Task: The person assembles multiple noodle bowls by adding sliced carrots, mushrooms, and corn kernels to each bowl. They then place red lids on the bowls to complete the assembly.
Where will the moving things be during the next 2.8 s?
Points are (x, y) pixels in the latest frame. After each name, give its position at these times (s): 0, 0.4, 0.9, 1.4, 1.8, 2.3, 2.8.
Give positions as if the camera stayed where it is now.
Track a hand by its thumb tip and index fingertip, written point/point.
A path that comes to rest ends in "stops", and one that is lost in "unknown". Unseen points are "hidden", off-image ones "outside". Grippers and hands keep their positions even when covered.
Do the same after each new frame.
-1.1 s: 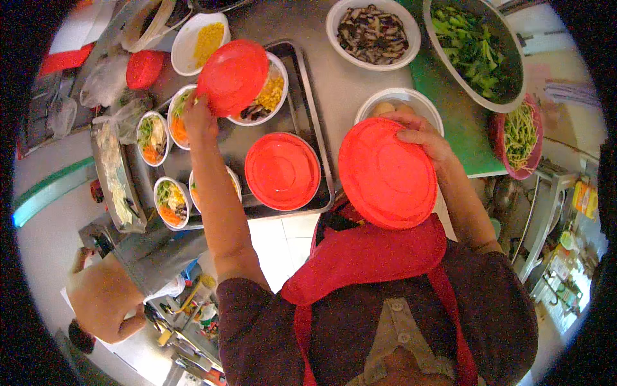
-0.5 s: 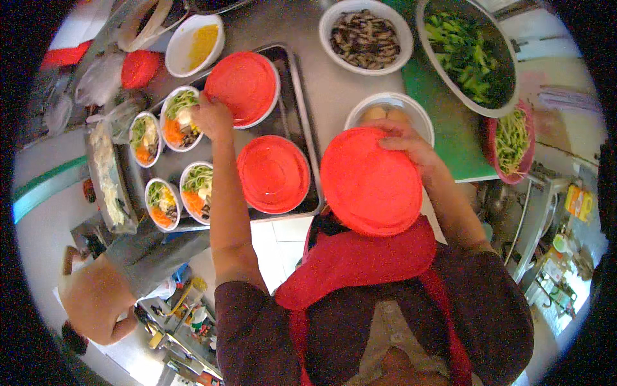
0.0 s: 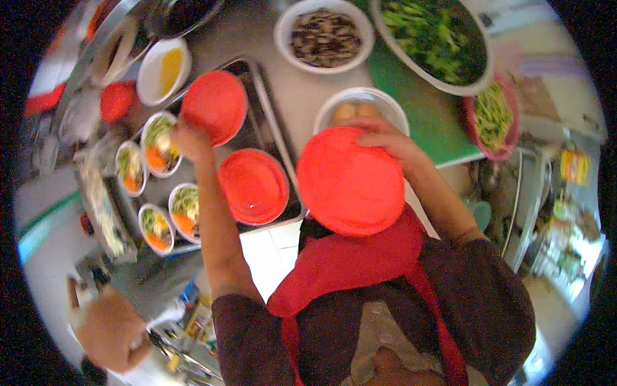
red plastic lid: hidden hidden hidden (238, 200) (160, 141) (168, 140) (170, 139)
stack of red plastic lids: (351, 180) (346, 187) (355, 202) (329, 201) (293, 210) (277, 217) (262, 220)
left hand: (188, 129)/(180, 123) (294, 139)/(292, 127) (330, 180)/(330, 150) (191, 209)/(186, 192) (141, 161)/(142, 157) (151, 157)/(149, 161) (154, 156)/(148, 158)
right hand: (357, 142)/(340, 128) (345, 144)/(327, 135) (363, 125)/(341, 143) (334, 168)/(324, 145) (302, 179)/(299, 158) (285, 190)/(284, 167) (268, 192)/(263, 167)

